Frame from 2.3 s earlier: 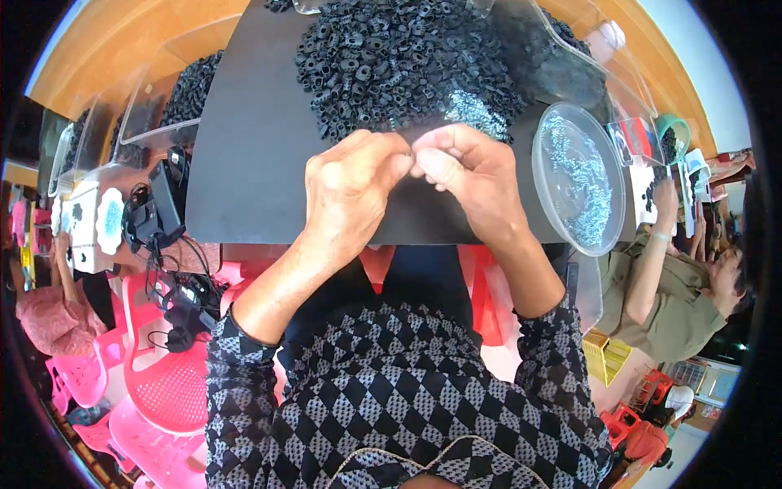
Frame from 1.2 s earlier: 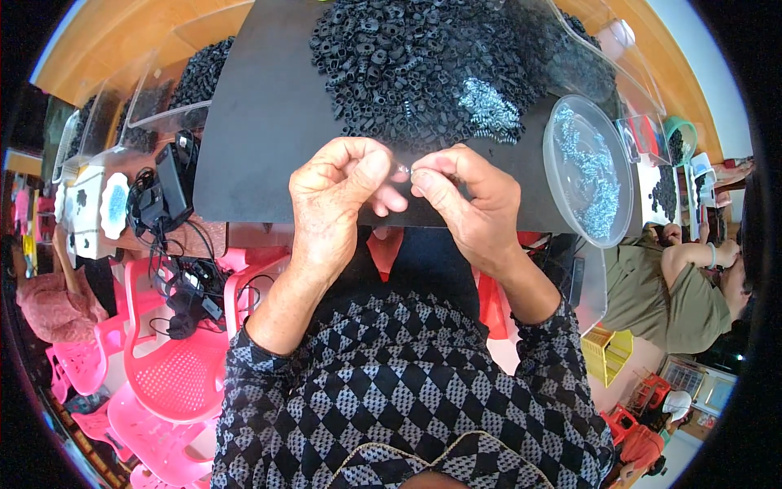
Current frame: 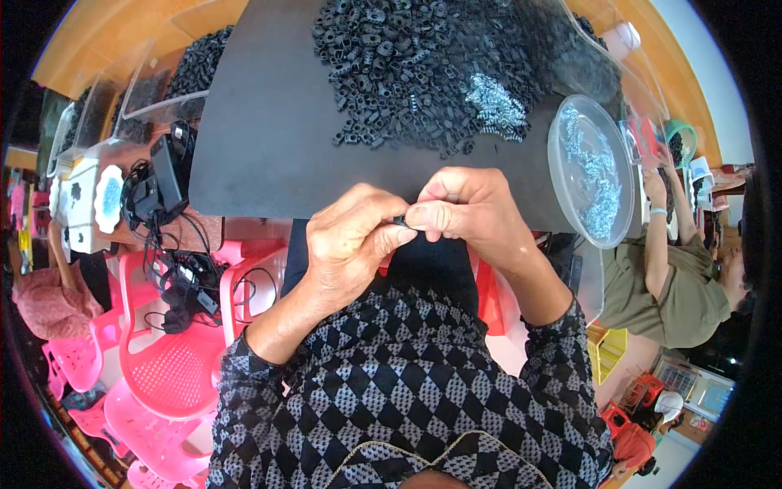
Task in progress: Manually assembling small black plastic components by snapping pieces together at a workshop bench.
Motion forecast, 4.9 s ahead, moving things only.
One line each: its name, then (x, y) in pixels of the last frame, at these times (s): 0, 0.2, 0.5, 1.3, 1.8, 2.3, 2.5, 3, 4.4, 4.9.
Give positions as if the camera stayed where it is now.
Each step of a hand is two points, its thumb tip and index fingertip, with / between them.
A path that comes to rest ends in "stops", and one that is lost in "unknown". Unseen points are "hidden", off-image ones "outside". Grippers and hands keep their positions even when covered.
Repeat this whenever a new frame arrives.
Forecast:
black plastic cord lock housing: (400, 221) (377, 204) (363, 192) (337, 168) (369, 162) (381, 154) (393, 165) (396, 170) (406, 182) (409, 192)
small metal spring: (384, 197) (380, 203) (365, 191) (340, 167) hidden hidden hidden hidden hidden hidden
small black plastic plunger: hidden hidden hidden hidden hidden (404, 170) (417, 163) (415, 167) (420, 181) (421, 186)
left hand: (417, 232)/(404, 212) (388, 215)/(379, 198) (371, 203)/(364, 187) (345, 178)/(337, 169) (380, 174)/(371, 157) (386, 162)/(379, 144) (398, 178)/(398, 157) (398, 181)/(404, 163) (421, 190)/(411, 179) (410, 203)/(410, 187)
right hand: (414, 213)/(419, 215) (424, 170)/(423, 166) (396, 151)/(383, 136) (379, 168)/(386, 160) (396, 184)/(403, 169) (409, 181)/(416, 169) (426, 172)/(436, 162) (424, 175)/(434, 166) (427, 189)/(424, 186) (425, 194)/(436, 189)

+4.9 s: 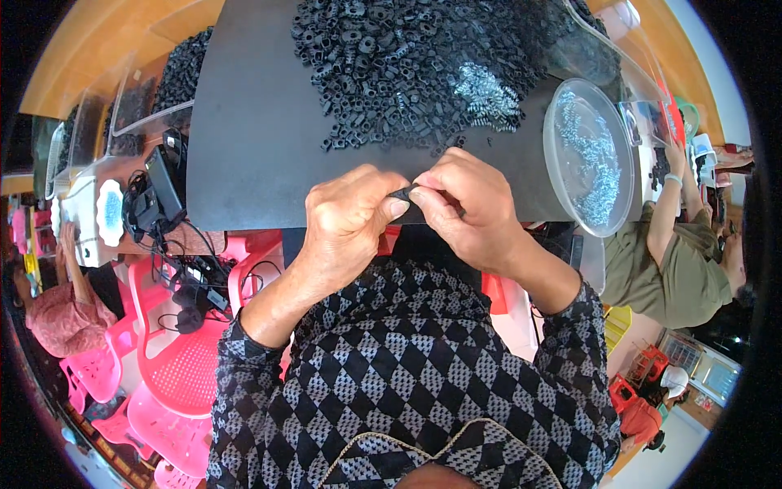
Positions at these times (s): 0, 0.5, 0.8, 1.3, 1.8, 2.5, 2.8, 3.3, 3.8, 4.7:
black plastic cord lock housing: (401, 194) (408, 201) (399, 190) (410, 204) (403, 199) (404, 178) (442, 184) (606, 5) hidden hidden
left hand: (403, 204)/(401, 189) (405, 206)/(408, 196) (403, 199)/(400, 186) (418, 209)/(408, 198) (415, 207)/(402, 185) (419, 185)/(404, 166) (432, 207)/(432, 168) (335, 88)/(326, 68) (329, 77)/(336, 55) (393, 145)/(397, 138)
right hand: (417, 195)/(427, 190) (419, 204)/(429, 195) (421, 193)/(424, 183) (425, 193)/(416, 198) (415, 187)/(400, 212) (418, 170)/(411, 196) (448, 181)/(434, 188) (609, 5)/(614, 6) (527, 66)/(526, 54) (418, 161)/(420, 145)

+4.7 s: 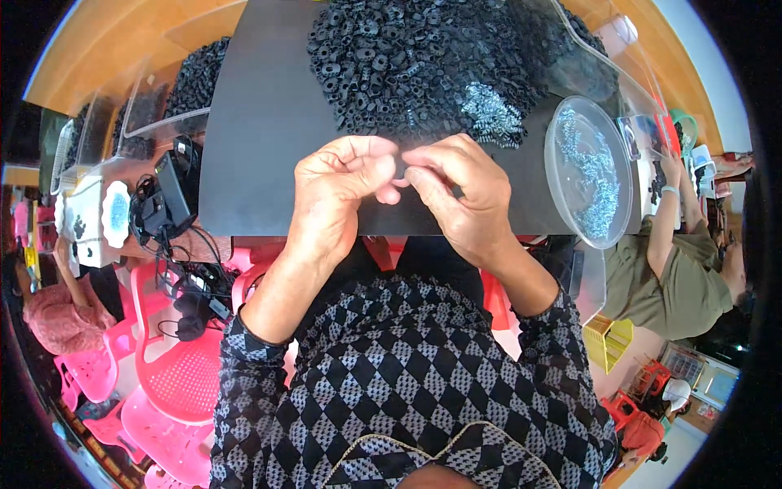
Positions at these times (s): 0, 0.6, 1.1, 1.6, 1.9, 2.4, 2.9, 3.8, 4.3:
black plastic cord lock housing: (398, 165) (377, 177) (381, 167) (394, 175) (396, 179) (368, 185) (372, 188) (392, 180) (400, 189)
small metal spring: hidden hidden (413, 143) (401, 169) (401, 174) (371, 183) (375, 187) hidden hidden
left hand: (389, 158)/(393, 151) (376, 177)/(380, 161) (380, 169)/(384, 154) (394, 178)/(395, 166) (395, 183)/(395, 169) (369, 191)/(371, 178) (373, 197)/(374, 181) (396, 191)/(390, 170) (400, 200)/(401, 180)
right hand: (413, 174)/(415, 159) (415, 121)/(414, 107) (421, 141)/(425, 125) (414, 163)/(415, 153) (415, 172)/(414, 161) (470, 178)/(468, 164) (448, 174)/(452, 159) (409, 193)/(415, 184) (434, 181)/(427, 180)

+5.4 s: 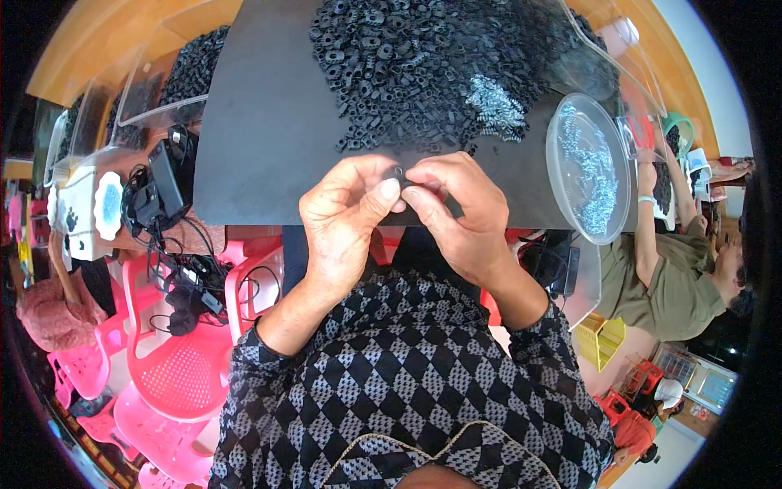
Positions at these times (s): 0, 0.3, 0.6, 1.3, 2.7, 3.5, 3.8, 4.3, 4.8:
black plastic cord lock housing: (395, 175) (392, 172) (390, 176) (401, 190) (403, 203) (404, 211) (410, 212) (410, 197) (411, 188)
small black plastic plunger: (407, 183) (406, 182) (402, 185) (415, 188) (413, 197) (414, 209) hidden hidden hidden
left hand: (397, 183)/(394, 165) (395, 181)/(393, 163) (394, 184)/(390, 165) (401, 200)/(405, 180) (403, 211)/(403, 198) (402, 215)/(401, 204) (411, 215)/(401, 197) (411, 206)/(410, 186) (408, 192)/(406, 180)
right hand: (413, 190)/(420, 174) (409, 195)/(414, 172) (409, 194)/(416, 175) (429, 183)/(426, 180) (421, 201)/(423, 195) (422, 210)/(418, 202) (423, 202)/(406, 224) (429, 179)/(402, 202) (425, 171)/(416, 200)

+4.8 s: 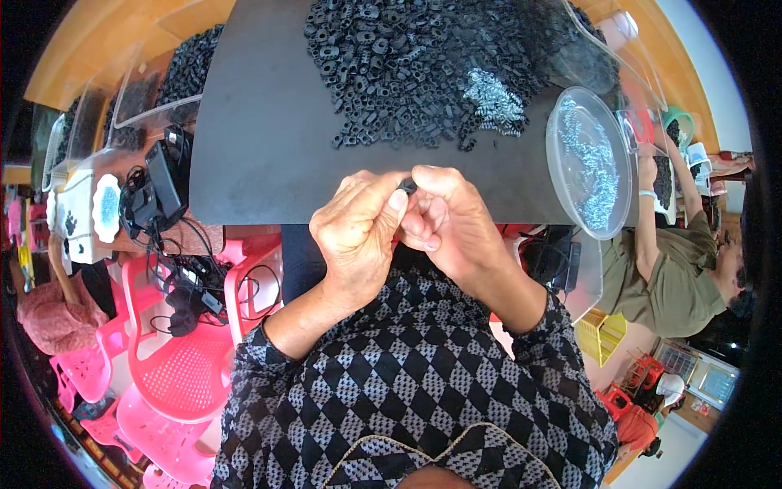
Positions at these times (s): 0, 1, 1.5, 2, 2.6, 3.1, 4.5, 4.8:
black plastic cord lock housing: (408, 186) (398, 183) (389, 180) (382, 174) (391, 180) (600, 32) hidden hidden
black plastic cord lock housing: hidden hidden hidden hidden hidden hidden (372, 89) (386, 129)
left hand: (405, 190)/(403, 178) (397, 183)/(395, 175) (375, 177)/(389, 171) (368, 170)/(384, 170) (379, 181)/(387, 169) (327, 168)/(318, 136) (367, 83)/(363, 90) (389, 123)/(390, 113)
right hand: (422, 169)/(413, 198) (409, 164)/(399, 197) (400, 159)/(395, 195) (395, 152)/(388, 188) (410, 160)/(394, 196) (616, 27)/(606, 30) (437, 118)/(438, 104) (405, 141)/(400, 119)

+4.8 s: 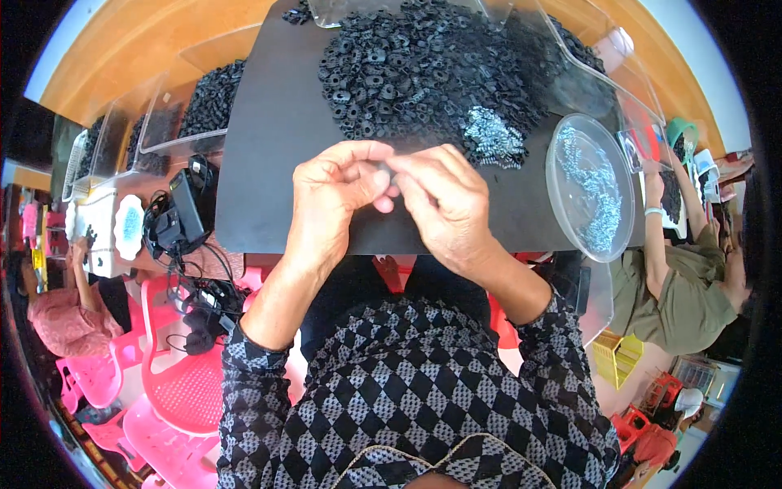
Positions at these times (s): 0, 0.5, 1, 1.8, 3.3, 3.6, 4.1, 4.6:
black plastic cord lock housing: (386, 171) (398, 218) (400, 229) (408, 220) (337, 208) (356, 186) (366, 171) (370, 195)
small metal spring: hidden hidden hidden (428, 226) (340, 206) hidden hidden hidden
small black plastic plunger: hidden hidden hidden hidden hidden (381, 169) (380, 175) (385, 197)
left hand: (389, 166)/(390, 156) (393, 215)/(392, 207) (399, 229)/(400, 215) (409, 220)/(410, 205) (341, 215)/(339, 200) (359, 192)/(360, 180) (372, 177)/(369, 165) (375, 200)/(369, 185)
right hand: (404, 182)/(398, 163) (406, 223)/(415, 211) (508, 173)/(509, 168) (444, 230)/(444, 229) (365, 188)/(371, 182) (389, 175)/(388, 169) (387, 182)/(385, 172) (394, 206)/(396, 198)

